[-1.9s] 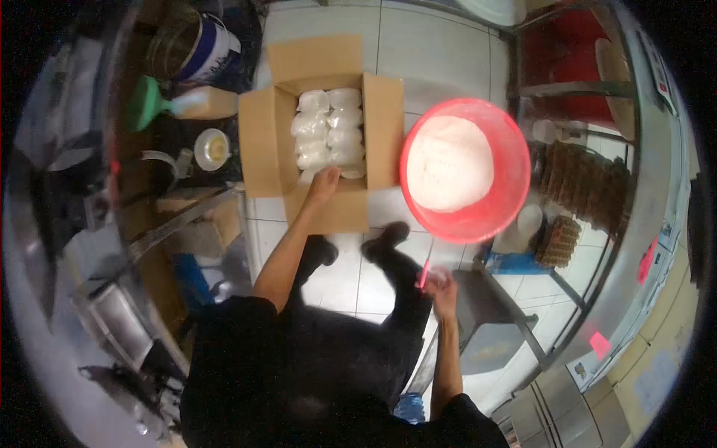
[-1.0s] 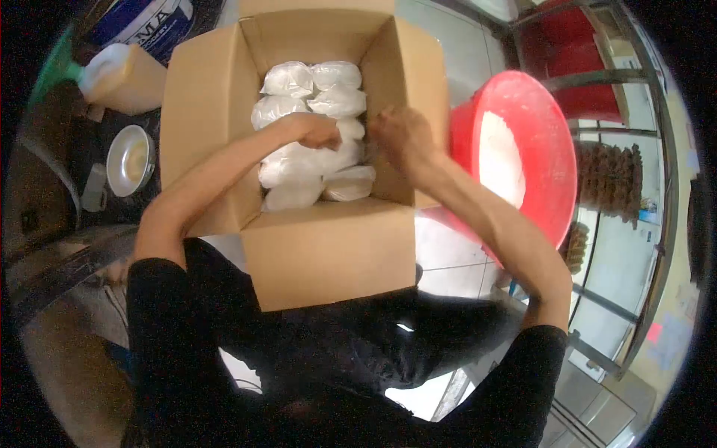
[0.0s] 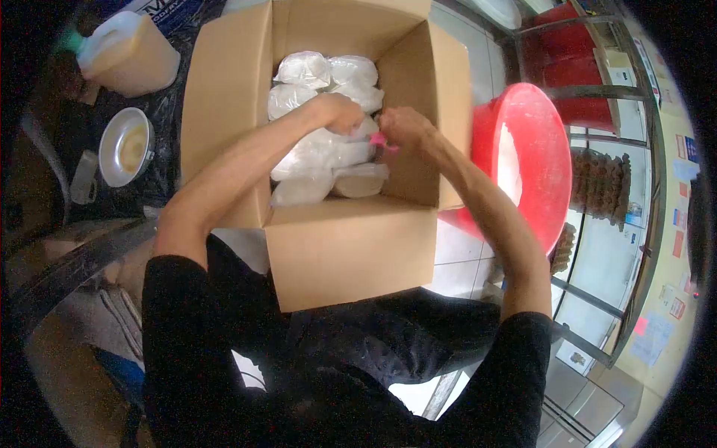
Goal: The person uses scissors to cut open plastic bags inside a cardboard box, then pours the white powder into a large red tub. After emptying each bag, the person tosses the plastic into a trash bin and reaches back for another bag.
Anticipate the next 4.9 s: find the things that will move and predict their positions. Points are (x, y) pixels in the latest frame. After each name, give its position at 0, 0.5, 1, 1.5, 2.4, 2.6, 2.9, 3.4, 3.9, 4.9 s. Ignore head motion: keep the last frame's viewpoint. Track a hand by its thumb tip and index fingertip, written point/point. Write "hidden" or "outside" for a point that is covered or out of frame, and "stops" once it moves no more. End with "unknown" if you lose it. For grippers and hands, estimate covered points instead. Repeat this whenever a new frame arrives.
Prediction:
pink-handled scissors: (373, 139) (368, 154) (414, 134) (448, 164) (474, 106) (479, 109) (502, 130) (504, 138) (513, 136) (547, 136)
plastic bag of white powder: (361, 180) (361, 180) (361, 180) (359, 181) (361, 185) (360, 181) (362, 182) (356, 176) (348, 172) (366, 182)
left hand: (350, 134)/(344, 130) (359, 122)/(356, 118) (375, 190)/(360, 171) (369, 169)/(364, 169) (379, 174)/(378, 170) (372, 175)/(367, 167) (351, 179)/(344, 173) (342, 183)/(338, 180) (337, 186)/(333, 183) (361, 186)/(349, 181)
right hand: (387, 141)/(391, 130) (382, 159)/(382, 142) (432, 120)/(429, 119) (471, 163)/(472, 151) (492, 125)/(505, 106) (498, 130)/(510, 110) (513, 152)/(523, 132) (517, 150)/(529, 134) (523, 153)/(534, 137) (552, 140)/(572, 134)

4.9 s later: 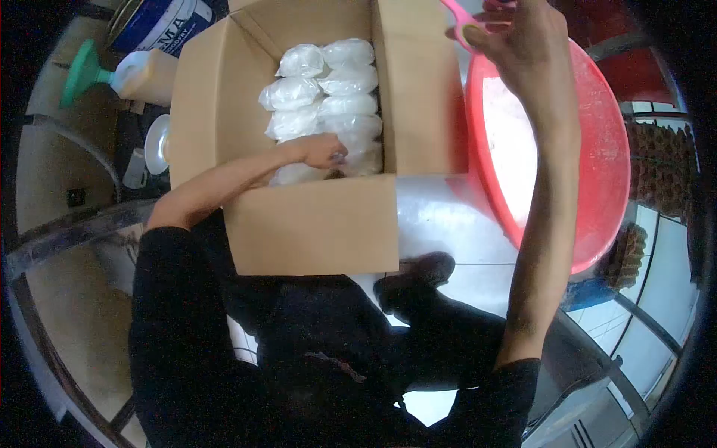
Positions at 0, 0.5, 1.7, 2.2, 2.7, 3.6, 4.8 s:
pink-handled scissors: (459, 16) (407, 15) hidden hidden (358, 143) (353, 147) (327, 147)
plastic bag of white powder: (361, 160) (360, 161) (351, 159) (347, 154) (349, 159) (340, 152) (351, 162)
left hand: (344, 162)/(335, 159) (348, 168)/(341, 164) (354, 142)/(348, 136) (346, 154)/(352, 151) (342, 146)/(350, 146) (334, 126)/(326, 126) (305, 161)/(288, 157)
right hand: (479, 21)/outside (416, 5)/outside (348, 99)/(349, 95) (363, 123)/(360, 117) (360, 138)/(357, 126) (346, 118)/(347, 128) (341, 152)/(331, 134)

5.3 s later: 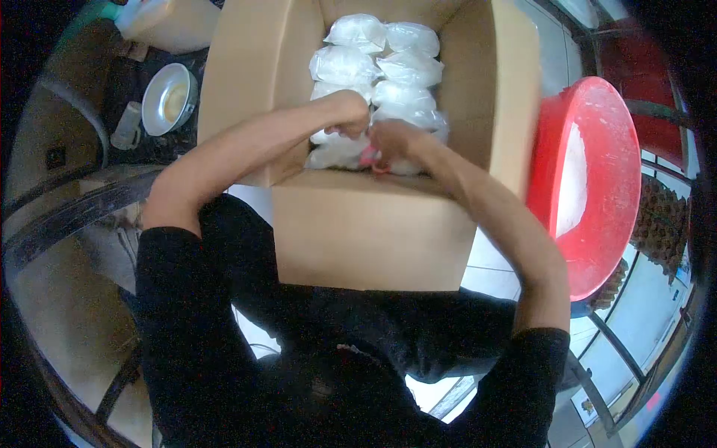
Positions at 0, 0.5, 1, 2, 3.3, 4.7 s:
pink-handled scissors: (367, 155) (376, 156) (384, 139) (398, 107) (383, 108) (384, 109)
left hand: (350, 140)/(337, 134) (345, 117)/(336, 118) (363, 131)/(345, 126) (364, 108)/(350, 109) (360, 102)/(346, 98) (335, 87)/(330, 87)
right hand: (381, 165)/(378, 144) (376, 148)/(379, 138) (398, 98)/(397, 93) (409, 106)/(399, 87) (396, 124)/(383, 95) (392, 121)/(388, 93)

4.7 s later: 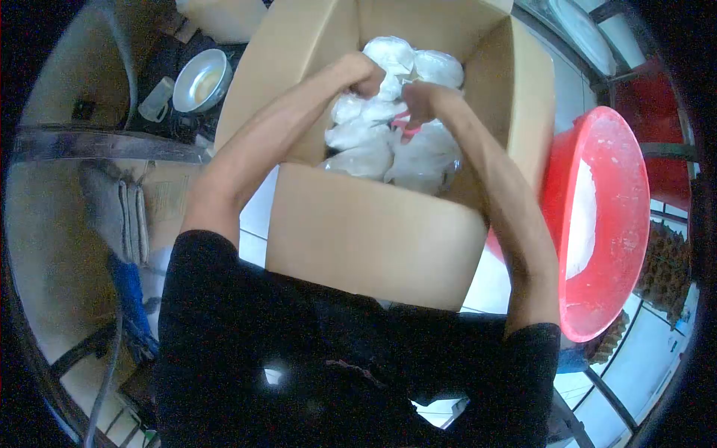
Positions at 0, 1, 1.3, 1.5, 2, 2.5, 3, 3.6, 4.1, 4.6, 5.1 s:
pink-handled scissors: (403, 123) (384, 125) (380, 126) (392, 120) (377, 128) (369, 133) (452, 103) (432, 98) (446, 105) (427, 109) (419, 106)
left hand: (359, 91)/(356, 92) (358, 89)/(352, 91) (353, 84)/(348, 88) (347, 79)/(343, 83) (352, 82)/(344, 83) (351, 81)/(345, 82) (371, 130)/(370, 129) (365, 110)/(363, 112) (360, 101)/(357, 99) (381, 95)/(375, 88) (391, 99)/(393, 96)
right hand: (409, 135)/(409, 110) (378, 140)/(385, 110) (379, 138)/(396, 117) (393, 128)/(410, 112) (379, 143)/(389, 113) (374, 145)/(381, 119) (447, 89)/(448, 78) (439, 111)/(441, 85) (450, 95)/(450, 96) (439, 112)/(435, 97) (425, 122)/(424, 97)

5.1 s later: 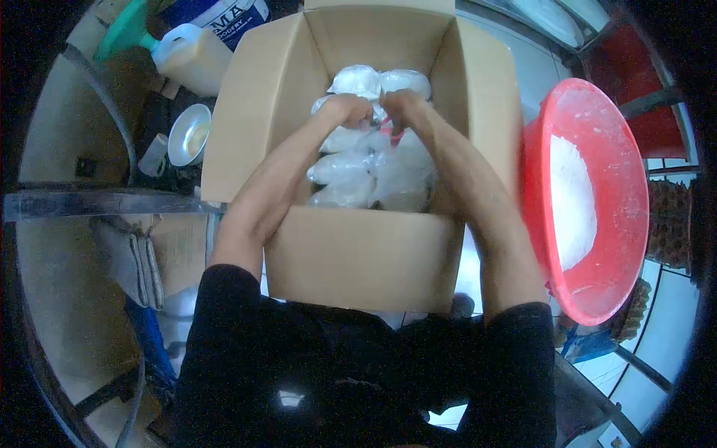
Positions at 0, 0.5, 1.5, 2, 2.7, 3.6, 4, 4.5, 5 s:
pink-handled scissors: (389, 128) (376, 126) (351, 136) hidden hidden (412, 51) (410, 40) (407, 41) (406, 47)
left hand: (361, 127)/(363, 123) (349, 125)/(350, 121) (330, 107)/(326, 110) (367, 102)/(368, 99) (378, 137)/(388, 132) (377, 122)/(382, 119) (396, 124)/(397, 123) (415, 140)/(415, 132) (422, 143)/(427, 135)
right hand: (397, 142)/(393, 118) (387, 140)/(383, 118) (363, 130)/(362, 122) (415, 88)/(415, 80) (421, 76)/(426, 71) (428, 53)/(432, 53) (427, 51)/(434, 45) (421, 53)/(429, 44) (420, 60)/(431, 49)

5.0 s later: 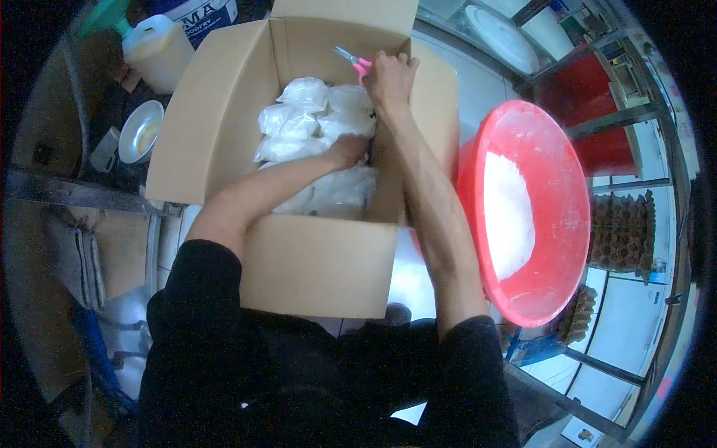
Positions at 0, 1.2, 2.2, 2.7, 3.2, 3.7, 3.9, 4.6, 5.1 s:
pink-handled scissors: (357, 63) (388, 144) (370, 133) (371, 136) (343, 150) (353, 129) (343, 121) (333, 118) (325, 116)
left hand: (361, 156)/(367, 149) (339, 122)/(343, 119) (343, 139)/(357, 136) (342, 110)/(342, 107) (328, 97)/(329, 96) (315, 106)/(310, 104) (304, 129)/(302, 120) (306, 103)/(309, 99) (304, 101)/(307, 98)
right hand: (369, 76)/(380, 67) (370, 127)/(379, 121) (377, 130)/(376, 122) (358, 119)/(362, 117) (346, 158)/(353, 141) (351, 131)/(355, 114) (351, 126)/(351, 110) (339, 117)/(337, 98) (335, 119)/(335, 105)

